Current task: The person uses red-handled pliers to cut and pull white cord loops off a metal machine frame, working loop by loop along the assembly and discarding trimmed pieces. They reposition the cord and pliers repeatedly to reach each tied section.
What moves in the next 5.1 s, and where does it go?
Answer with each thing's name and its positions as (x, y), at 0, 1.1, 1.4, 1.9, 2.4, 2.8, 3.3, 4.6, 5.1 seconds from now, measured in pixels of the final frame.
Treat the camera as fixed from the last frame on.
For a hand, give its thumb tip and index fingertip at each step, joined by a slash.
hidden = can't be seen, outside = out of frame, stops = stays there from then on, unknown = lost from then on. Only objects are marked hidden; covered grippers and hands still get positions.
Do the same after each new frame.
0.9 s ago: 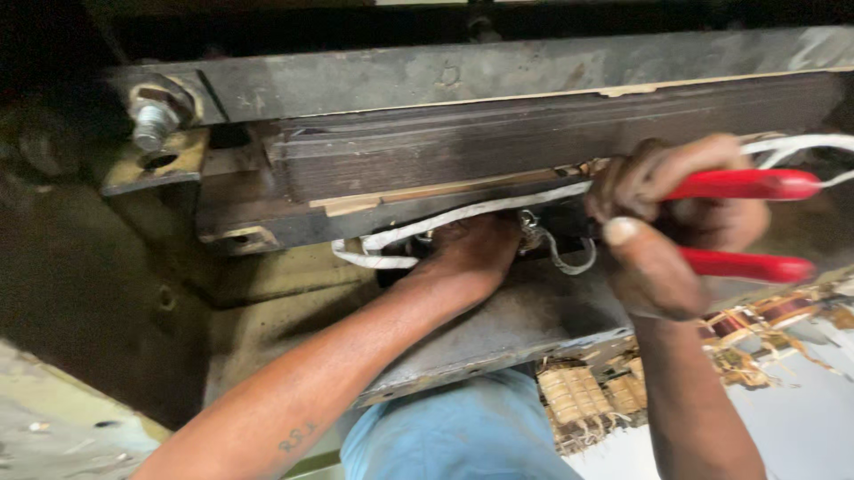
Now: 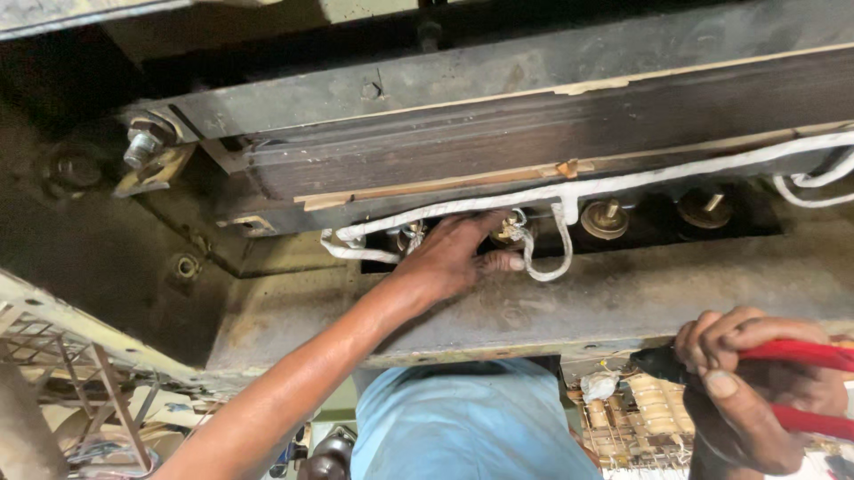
red-handled pliers: (754, 380) (708, 270) (729, 306) (716, 342) (668, 382) (698, 336) (780, 334) outside outside
white cord with loops: (574, 189) (574, 189) (574, 189) (574, 189) (574, 189) (650, 36) (639, 29) (589, 74) (527, 79)
left hand: (518, 268)/(510, 208) (512, 192)/(523, 161) unknown
right hand: (728, 390)/(752, 363) (712, 271)/(726, 224) (762, 296)/(765, 252) (768, 341)/(775, 325) (704, 380)/(713, 367) (718, 328)/(735, 307) (813, 325)/(832, 315) (850, 288)/outside outside

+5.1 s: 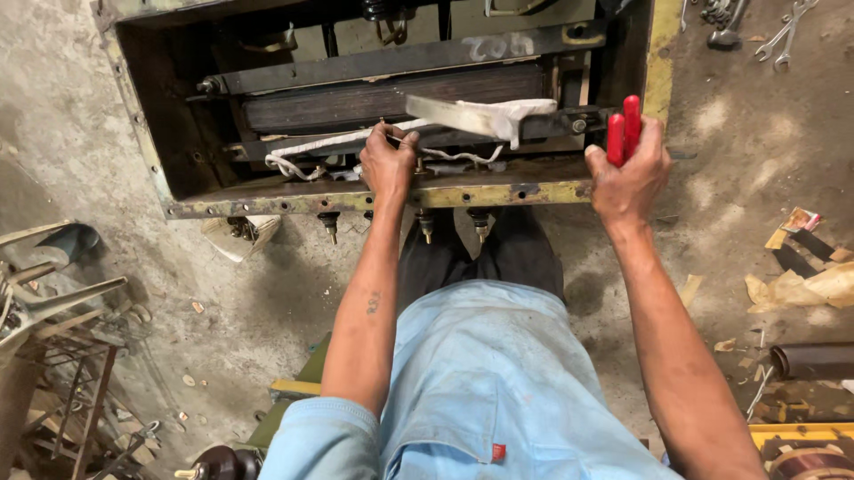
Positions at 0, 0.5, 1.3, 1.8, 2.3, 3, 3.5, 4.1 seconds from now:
red-handled pliers: (623, 144) (607, 184) (624, 225) (641, 232) (660, 212) (674, 232) (677, 232) (684, 225)
white cord with loops: (400, 128) (424, 131) (403, 122) stops
left hand: (414, 133)/(400, 137) (434, 152)/(414, 151) (525, 139)/(536, 128) (513, 127)/(528, 128) (509, 127)/(529, 117) (509, 116)/(523, 116) (515, 119)/(521, 110) (529, 119)/(538, 115)
right hand: (594, 151)/(627, 125) (590, 164)/(619, 151) (648, 190)/(650, 177) (657, 207)/(666, 193) (666, 187)/(676, 171) (687, 205)/(696, 193) (683, 203)/(695, 188) (693, 199)/(707, 184)

